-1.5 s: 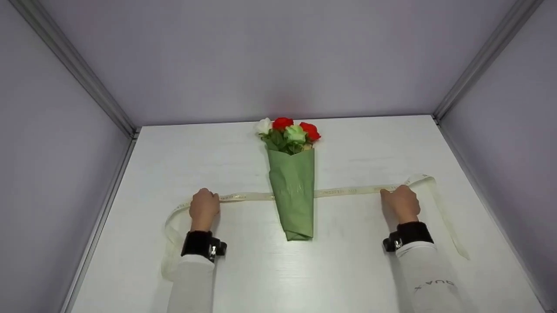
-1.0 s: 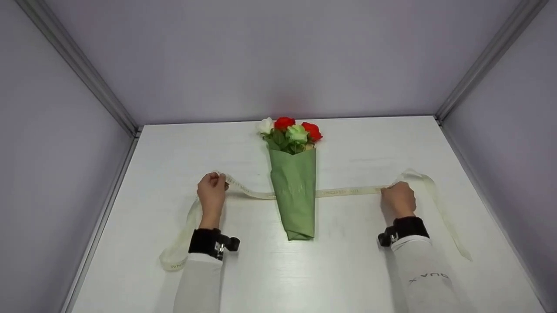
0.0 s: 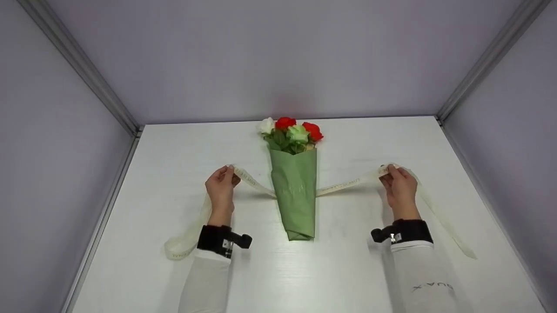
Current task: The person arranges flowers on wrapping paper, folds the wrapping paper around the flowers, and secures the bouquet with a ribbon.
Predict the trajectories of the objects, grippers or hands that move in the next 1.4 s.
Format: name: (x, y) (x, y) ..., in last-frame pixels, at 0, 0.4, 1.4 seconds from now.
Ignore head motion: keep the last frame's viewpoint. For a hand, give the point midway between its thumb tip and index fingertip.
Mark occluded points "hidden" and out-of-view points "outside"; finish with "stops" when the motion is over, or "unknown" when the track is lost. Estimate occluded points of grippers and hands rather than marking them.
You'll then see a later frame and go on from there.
left hand: (234, 165) (239, 162) (277, 155)
right hand: (387, 164) (389, 156) (344, 138)

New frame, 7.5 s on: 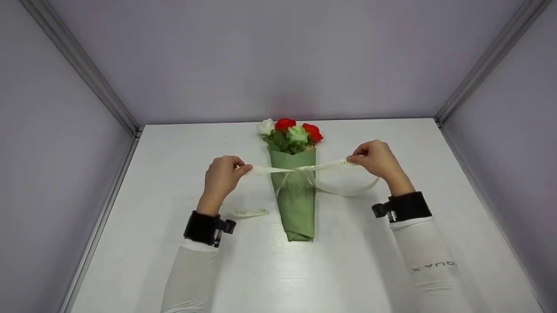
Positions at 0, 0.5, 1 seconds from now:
cream ribbon with gold lettering: (297, 170) (297, 181) (297, 189)
left hand: (251, 167) (234, 175) (222, 186)
right hand: (350, 158) (365, 166) (369, 177)

